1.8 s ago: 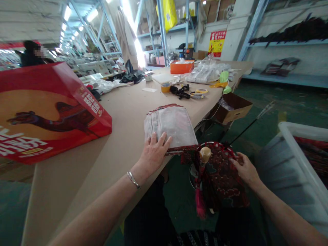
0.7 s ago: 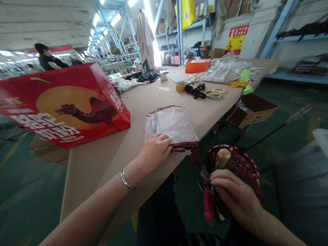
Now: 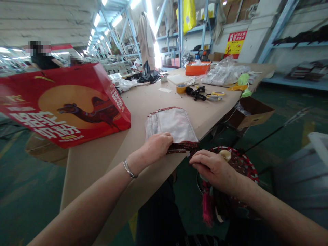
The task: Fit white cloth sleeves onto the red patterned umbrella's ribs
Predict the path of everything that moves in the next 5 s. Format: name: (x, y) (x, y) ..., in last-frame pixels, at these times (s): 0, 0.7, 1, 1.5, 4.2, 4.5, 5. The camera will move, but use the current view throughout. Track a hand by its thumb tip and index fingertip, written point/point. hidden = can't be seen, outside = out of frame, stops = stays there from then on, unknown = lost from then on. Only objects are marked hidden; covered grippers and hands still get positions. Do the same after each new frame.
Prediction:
red patterned cloth sleeve with white lining: (176, 127) (174, 122) (173, 125) (186, 140) (218, 167) (223, 163) (308, 141)
left hand: (169, 143)/(170, 148) (163, 135)/(166, 137) (160, 120)/(158, 118) (176, 141)/(171, 142) (212, 170)/(208, 157) (205, 164)/(207, 166) (176, 137)/(177, 134)
right hand: (194, 165)/(190, 168) (189, 121)/(184, 120) (182, 119)/(174, 122) (205, 155)/(197, 144) (219, 171)/(215, 172) (228, 166)/(225, 156) (275, 135)/(270, 140)

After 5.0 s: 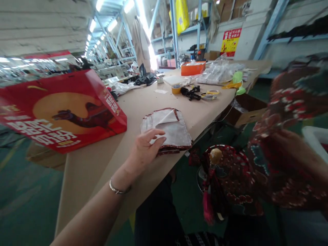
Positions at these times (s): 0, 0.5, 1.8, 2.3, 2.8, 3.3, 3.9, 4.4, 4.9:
red patterned cloth sleeve with white lining: (287, 137) (240, 169) stops
red patterned cloth sleeve with white lining: (172, 130) (172, 130) (162, 124) (182, 146) (230, 201) (212, 157) (210, 164) (211, 167) (211, 172)
left hand: (165, 139)/(167, 135) (165, 147)/(166, 148) (157, 141)/(160, 143) (169, 162)/(167, 164) (215, 175)/(209, 180) (209, 155)/(207, 157) unknown
right hand: (261, 133)/(257, 137) (235, 167)/(232, 163) (166, 139)/(166, 140) (206, 171)/(198, 170) (239, 170)/(232, 184) (211, 148)/(211, 153) (210, 162)/(209, 167) unknown

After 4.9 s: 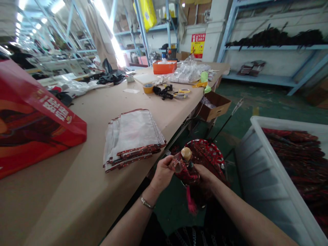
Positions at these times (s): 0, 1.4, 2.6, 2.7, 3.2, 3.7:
red patterned cloth sleeve with white lining: (185, 169) (186, 157) (204, 171) (204, 171) (209, 163) (209, 163)
left hand: (183, 165)/(180, 164) (179, 157)/(179, 157) (123, 154)/(128, 150) (127, 156)/(131, 154) (122, 141)/(125, 144) (113, 138)/(114, 143)

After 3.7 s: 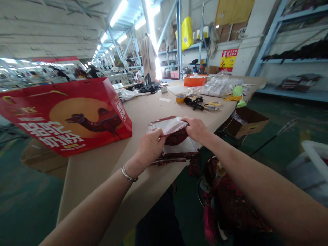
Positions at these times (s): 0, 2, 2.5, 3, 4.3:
red patterned cloth sleeve with white lining: (173, 130) (218, 175) (219, 167) (219, 157) hidden
left hand: (162, 137)/(162, 141) (214, 177)/(212, 179) unknown

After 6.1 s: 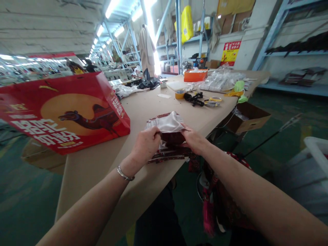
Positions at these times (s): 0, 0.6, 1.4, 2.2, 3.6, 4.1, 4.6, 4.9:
red patterned cloth sleeve with white lining: (170, 130) (206, 164) (240, 244) (213, 189) (219, 175) (232, 172) (218, 168) (213, 164)
red patterned cloth sleeve with white lining: hidden (176, 128) (182, 130) (189, 134) stops
left hand: (158, 135)/(159, 137) (199, 181)/(197, 186) (183, 137)/(186, 129) (210, 201)/(207, 198) (215, 170)/(213, 174) (221, 170)/(216, 157) (197, 160)/(197, 162) (200, 164)/(200, 164)

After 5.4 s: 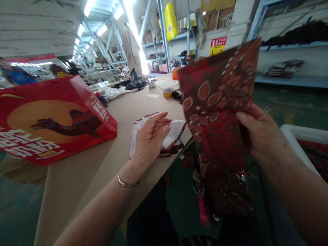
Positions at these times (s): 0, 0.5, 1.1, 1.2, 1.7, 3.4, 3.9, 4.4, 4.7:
red patterned cloth sleeve with white lining: (219, 106) (224, 178) (230, 180) stops
red patterned cloth sleeve with white lining: (172, 133) (167, 134) (164, 137) (166, 138) (180, 168) (204, 163) (199, 163) (194, 164) (203, 137)
left hand: (170, 129)/(170, 120) (170, 145)/(169, 149) (155, 146)/(159, 147) (152, 155)/(156, 154) (180, 180)/(179, 182) unknown
right hand: (229, 119)/(228, 109) (227, 163)/(230, 156) (175, 128)/(173, 130) (187, 136)/(183, 133) (198, 182)/(195, 186) (200, 158)/(199, 158) unknown

